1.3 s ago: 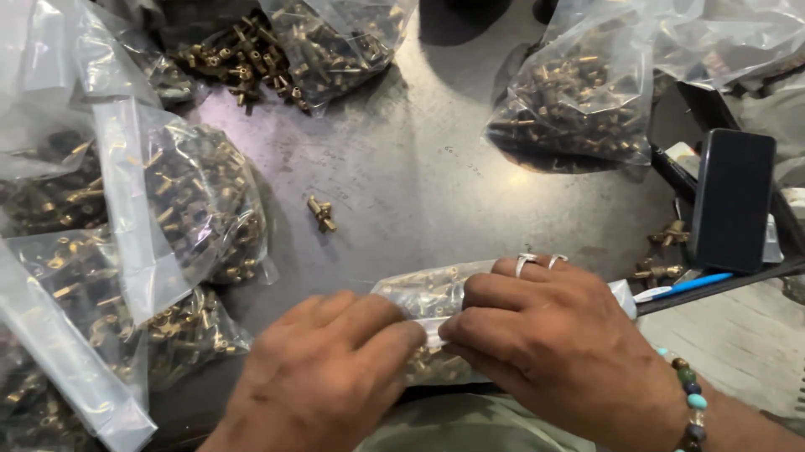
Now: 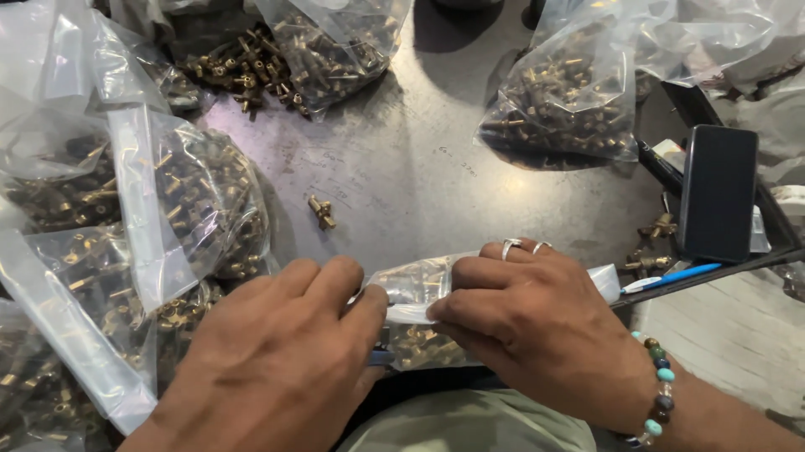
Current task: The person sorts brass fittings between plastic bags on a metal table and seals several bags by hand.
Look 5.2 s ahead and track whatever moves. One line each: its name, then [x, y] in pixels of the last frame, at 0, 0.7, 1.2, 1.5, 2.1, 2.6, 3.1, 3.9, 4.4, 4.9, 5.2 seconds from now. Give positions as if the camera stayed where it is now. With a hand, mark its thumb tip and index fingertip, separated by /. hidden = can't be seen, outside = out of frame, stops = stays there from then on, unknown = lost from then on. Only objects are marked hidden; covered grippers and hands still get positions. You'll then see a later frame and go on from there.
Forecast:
clear bag of brass fittings with folded top: [421, 311] [462, 307] [488, 307] [511, 302] [538, 299] [418, 293] [451, 308] [445, 298] [367, 193] [282, 152] [282, 152]
blue stapler: [380, 357] [435, 353] [476, 334] [502, 323] [555, 298] [430, 257] [347, 229] [257, 294] [327, 313] [323, 312] [320, 305]
left hand: [367, 372]/[367, 311] [410, 352]/[409, 322] [447, 332]/[450, 318] [467, 337]/[472, 308] [527, 327]/[515, 305] [552, 308]/[554, 302] [371, 247]/[336, 211] [279, 317]/[254, 265] [345, 331]/[308, 284] [338, 332]/[304, 276] [330, 324]/[301, 270]
right hand: [442, 335]/[444, 322] [499, 327]/[506, 304] [527, 327]/[532, 298] [565, 314]/[553, 282] [589, 307]/[593, 279] [598, 308]/[594, 287] [497, 361]/[508, 235] [463, 349]/[479, 264] [350, 249]/[412, 173] [453, 140]/[460, 61] [603, 45]/outside

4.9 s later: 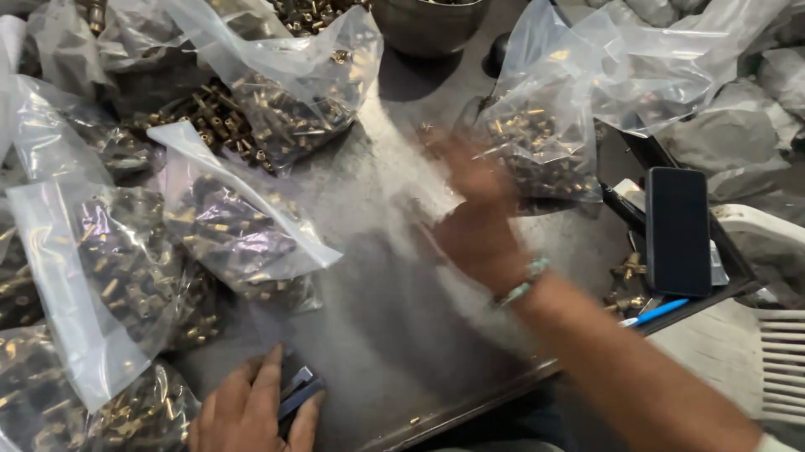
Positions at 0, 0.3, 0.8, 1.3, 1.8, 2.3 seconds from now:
blue stapler: [297, 392] [292, 386] [300, 390] [292, 428] stops
open clear bag of brass fittings: [538, 141] [538, 141] [516, 158] [495, 325] [496, 313] [483, 325]
left hand: [315, 403]/[273, 348] [305, 397]/[269, 345] [314, 396]/[277, 345] [455, 384]/[433, 351] [476, 406]/[459, 393] [359, 318]/[318, 368]
right hand: [413, 202]/[412, 130] [543, 100]/[601, 27] [537, 169]/[547, 153] outside/[513, 405] [495, 406]/[487, 362] [726, 231]/[750, 208]

